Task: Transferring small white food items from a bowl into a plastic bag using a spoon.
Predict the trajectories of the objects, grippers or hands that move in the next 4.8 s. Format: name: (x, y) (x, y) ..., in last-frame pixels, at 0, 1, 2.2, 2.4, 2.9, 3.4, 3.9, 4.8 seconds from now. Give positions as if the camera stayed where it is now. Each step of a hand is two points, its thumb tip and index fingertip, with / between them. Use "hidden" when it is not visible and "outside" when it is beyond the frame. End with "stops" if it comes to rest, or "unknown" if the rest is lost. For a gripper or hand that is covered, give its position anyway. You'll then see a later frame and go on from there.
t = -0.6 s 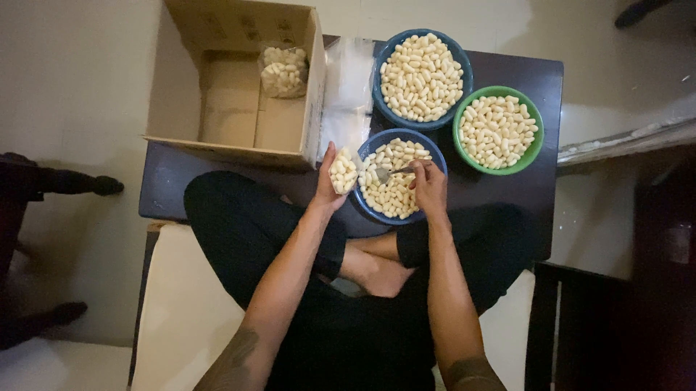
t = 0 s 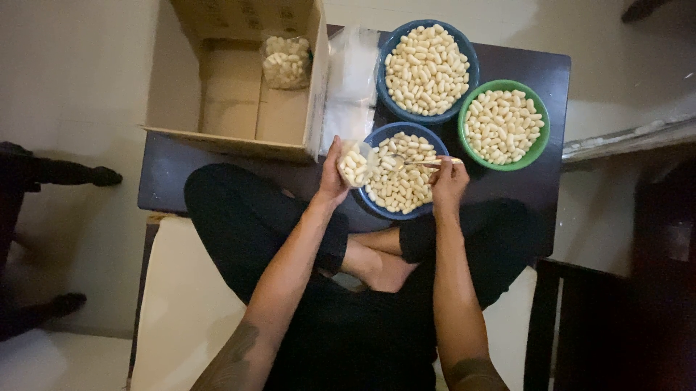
clear plastic bag of white food pieces: (356, 164) (369, 156) (365, 157) (365, 158) (369, 160) (375, 179) (382, 186) (384, 179)
metal spoon: (416, 162) (416, 158) (419, 174) (423, 184) stops
left hand: (341, 134)/(363, 141) (360, 155)/(364, 140) (357, 153)/(362, 139) (358, 154)/(361, 141) (366, 162)/(366, 145) (381, 206)/(379, 165) (380, 193)/(380, 177) (381, 191)/(380, 167)
right hand: (448, 158)/(439, 158) (461, 150)/(449, 153) (443, 169)/(448, 163) (445, 167)/(460, 160) (386, 179)/(390, 179) (395, 186)/(396, 186) (380, 196)/(389, 170) (383, 195)/(393, 172)

